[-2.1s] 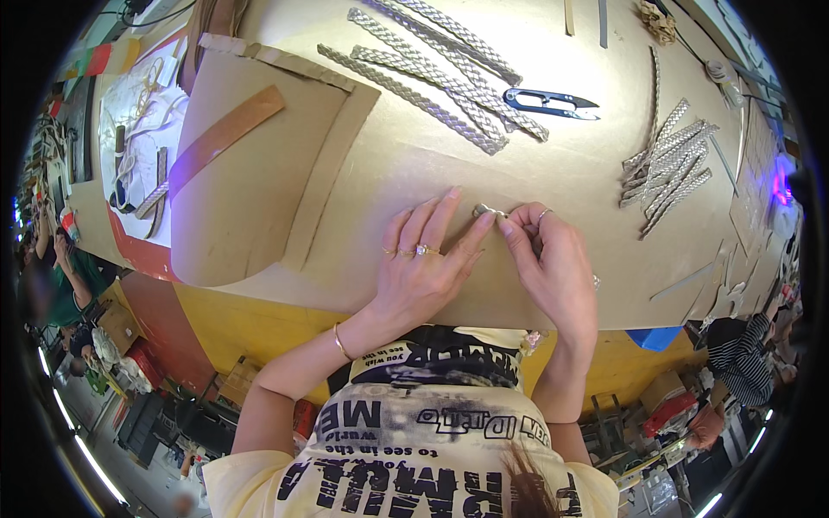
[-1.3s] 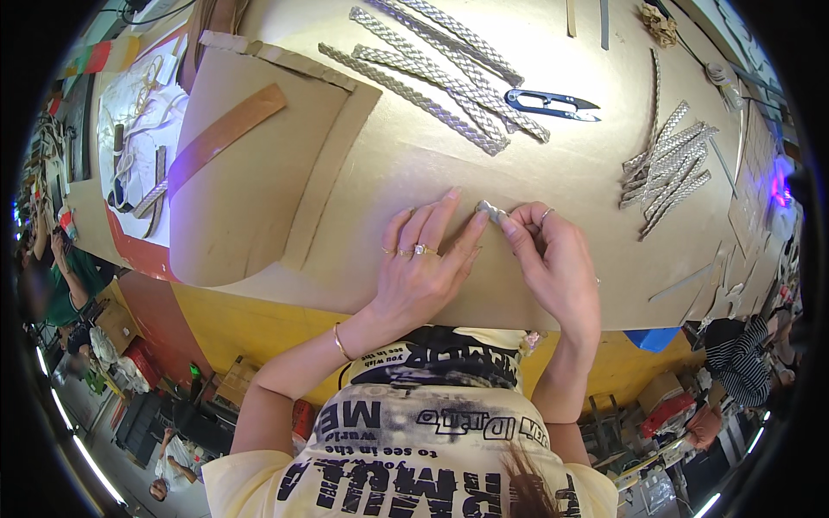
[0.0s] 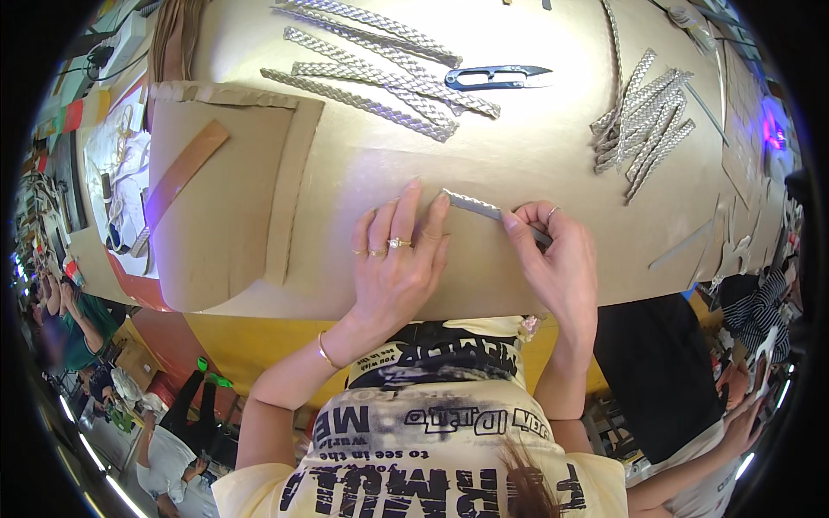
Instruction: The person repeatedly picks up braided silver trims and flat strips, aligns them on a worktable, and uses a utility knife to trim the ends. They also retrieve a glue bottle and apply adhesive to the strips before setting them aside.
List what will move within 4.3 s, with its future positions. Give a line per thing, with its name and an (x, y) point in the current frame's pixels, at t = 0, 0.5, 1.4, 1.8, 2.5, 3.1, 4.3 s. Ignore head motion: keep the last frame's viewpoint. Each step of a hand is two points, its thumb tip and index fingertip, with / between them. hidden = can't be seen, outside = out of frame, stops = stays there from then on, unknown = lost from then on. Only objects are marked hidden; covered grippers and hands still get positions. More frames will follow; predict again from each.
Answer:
braided silver trim: (497, 211) (499, 209) (498, 206) (516, 218) stops
flat gray strip: (500, 216) (501, 213) (499, 211) (515, 223) stops
left hand: (433, 237)/(443, 197) (435, 241)/(437, 200) (457, 242)/(471, 196) (473, 253)/(487, 205) (463, 255)/(494, 215) (471, 255)/(487, 206) (501, 279)/(523, 232)
right hand: (512, 215)/(516, 228) (511, 211)/(516, 221) (509, 211)/(517, 218) (533, 225)/(541, 239) (528, 235)/(534, 245) (548, 242)/(551, 255) (565, 253)/(566, 262)

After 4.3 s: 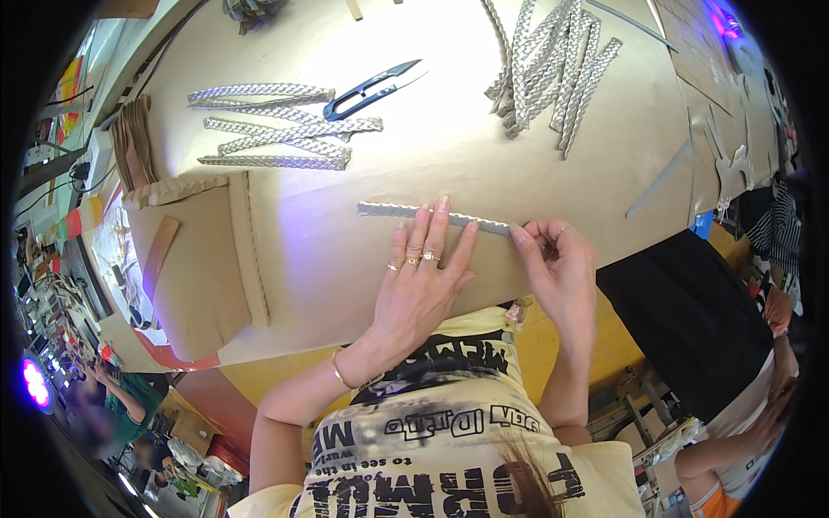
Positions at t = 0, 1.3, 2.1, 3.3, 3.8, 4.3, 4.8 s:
braided silver trim: (449, 215) (448, 215) (403, 207) (287, 124) stops
flat gray strip: (449, 220) (448, 219) (404, 211) (287, 120) stops
braided silver trim: (503, 45) (503, 45) (503, 45) (502, 84) (437, 232) (447, 229) (439, 227)
flat gray strip: (661, 177) (661, 177) (661, 177) (661, 177) (661, 177) (661, 177) (650, 205)
left hand: (468, 276)/(470, 223) (507, 278)/(523, 233) (421, 263)/(385, 201) (385, 258)/(368, 223) (415, 265)/(410, 229) (435, 279)/(434, 227) (433, 276)/(423, 228)
right hand: (520, 231)/(527, 239) (549, 247)/(557, 234) (460, 238)/(468, 199) (492, 81)/(485, 75) (443, 246)/(438, 228) (646, 216)/(649, 192) (631, 201)/(639, 199)

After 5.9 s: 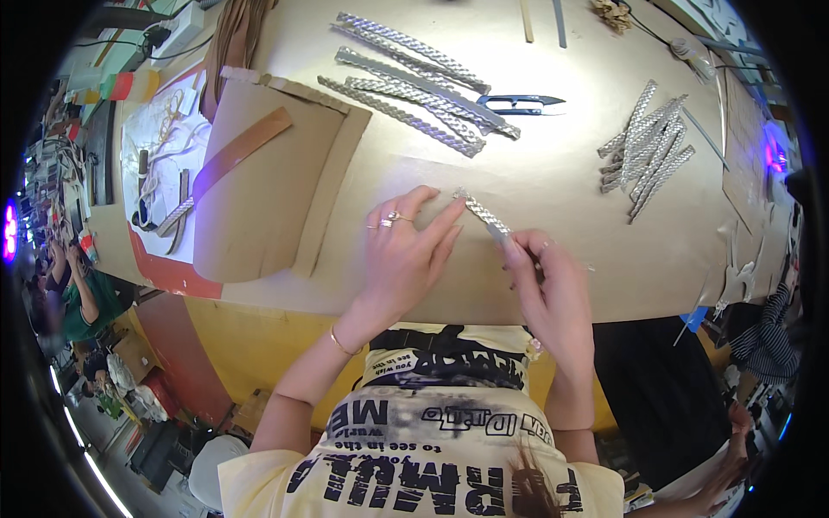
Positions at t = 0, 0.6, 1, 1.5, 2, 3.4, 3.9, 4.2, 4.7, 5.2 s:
braided silver trim: (503, 233) (513, 237) (509, 235) (515, 233) (514, 236) (508, 227) (520, 231) stops
flat gray strip: (528, 259) (491, 218) (490, 218) (501, 222) (504, 226) (516, 233) (522, 234) stops
left hand: (453, 231)/(461, 198) (449, 238)/(461, 207) (447, 239)/(460, 199) (444, 232)/(459, 192) (437, 232)/(462, 196) (451, 245)/(495, 216) (452, 255)/(493, 216) (460, 258)/(496, 224) (470, 268)/(504, 228) (463, 263)/(505, 228)
right hand: (511, 245)/(508, 252) (483, 206)/(480, 216) (483, 205)/(481, 217) (491, 212)/(492, 226) (495, 215)/(497, 230) (510, 231)/(517, 245) (528, 240)/(532, 251) (527, 238)/(532, 245) (540, 250)/(548, 257) (542, 250)/(545, 256)

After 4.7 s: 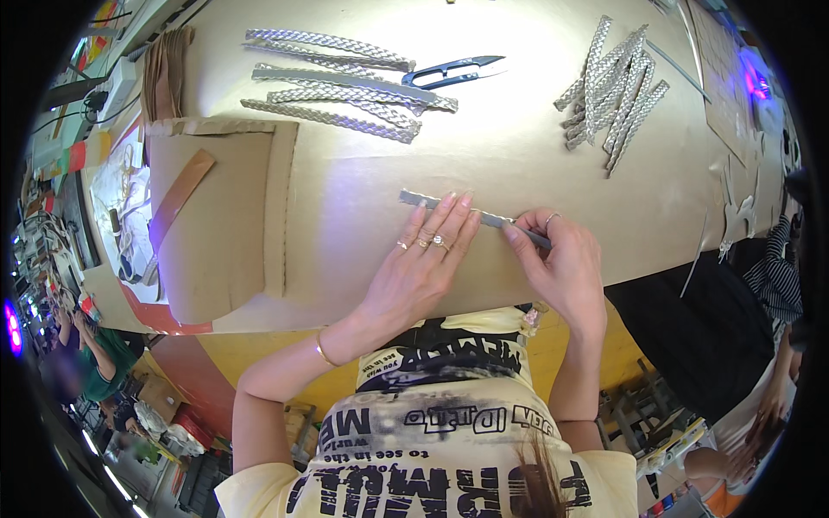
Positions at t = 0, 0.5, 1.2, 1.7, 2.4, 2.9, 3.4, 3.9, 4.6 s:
braided silver trim: (488, 215) (486, 217) (482, 214) (485, 216) (476, 216) (478, 218) (478, 221) (477, 221) (443, 208)
flat gray strip: (488, 220) (486, 222) (482, 219) (485, 221) (476, 221) (477, 223) (477, 226) (477, 225) (443, 205)
left hand: (443, 261)/(470, 214) (435, 257)/(470, 213) (459, 266)/(488, 223) (462, 265)/(495, 222) (474, 269)/(503, 220) (491, 268)/(525, 224) (495, 271)/(526, 222) (499, 265)/(521, 221) (424, 219)/(428, 209)
right hand: (513, 230)/(524, 235) (514, 229)/(520, 234) (529, 229)/(539, 237) (530, 228)/(537, 234) (546, 228)/(552, 234) (557, 228)/(562, 238) (561, 219)/(563, 232) (569, 214)/(585, 221) unknown

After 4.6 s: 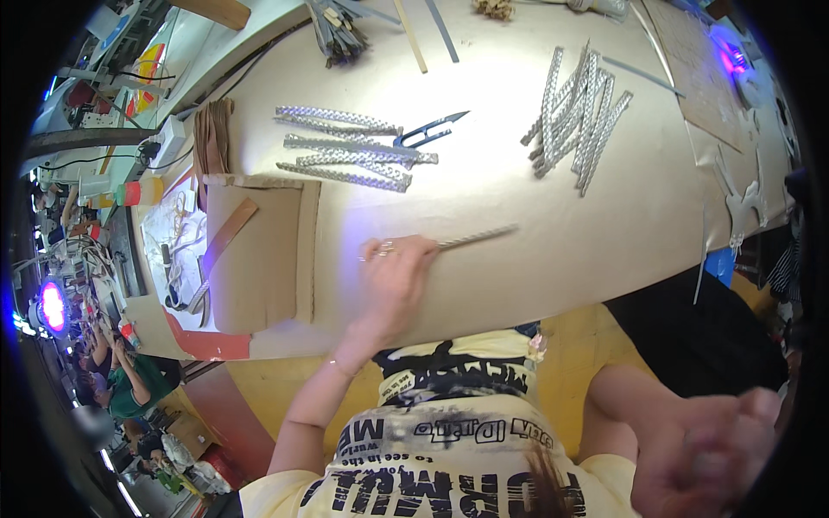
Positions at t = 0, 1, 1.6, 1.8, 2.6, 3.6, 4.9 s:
braided silver trim: (443, 246) (361, 165) stops
flat gray strip: (443, 243) (359, 162) stops
braided silver trim: (548, 106) (504, 214) (509, 229) (505, 231) (468, 259) (438, 250) (451, 246)
flat gray strip: (702, 265) (702, 265) (705, 226) (705, 222) (494, 292) (470, 261) (477, 256)
left hand: (426, 255)/(427, 246) (448, 276)/(448, 243) (497, 281)/(498, 228) (493, 284)/(494, 232) (447, 292)/(453, 266) (424, 281)/(416, 256) (424, 280)/(418, 247)
right hand: (702, 424)/(779, 365) (546, 246)/(537, 235) (697, 218)/(714, 220) (700, 219)/(704, 221) (487, 287)/(486, 287) (437, 246)/(448, 253) (460, 249)/(473, 255)

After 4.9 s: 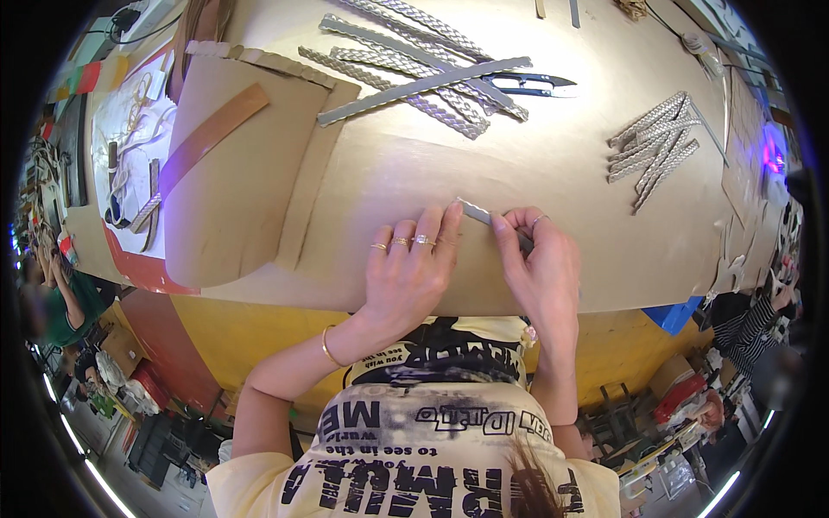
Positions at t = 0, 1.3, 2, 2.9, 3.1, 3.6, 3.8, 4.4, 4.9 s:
braided silver trim: (491, 214) (513, 227) (520, 234) (526, 238) (508, 226) (499, 226) stops
flat gray strip: (516, 233) (538, 239) (543, 246) (562, 257) (554, 248) (539, 240) stops
left hand: (443, 241)/(453, 203) (457, 262)/(488, 215) (450, 259)/(505, 226) (480, 275)/(528, 245) (472, 271)/(509, 231) (468, 269)/(498, 227) (468, 270)/(495, 225) (467, 271)/(506, 233) (480, 266)/(526, 243)
right hand: (502, 221)/(509, 230) (528, 233)/(530, 248) (551, 256)/(552, 269) (546, 258)/(548, 266) (532, 248)/(537, 252) (550, 260)/(552, 269) (549, 263)/(555, 269) (546, 259)/(549, 263) (556, 261)/(558, 267)

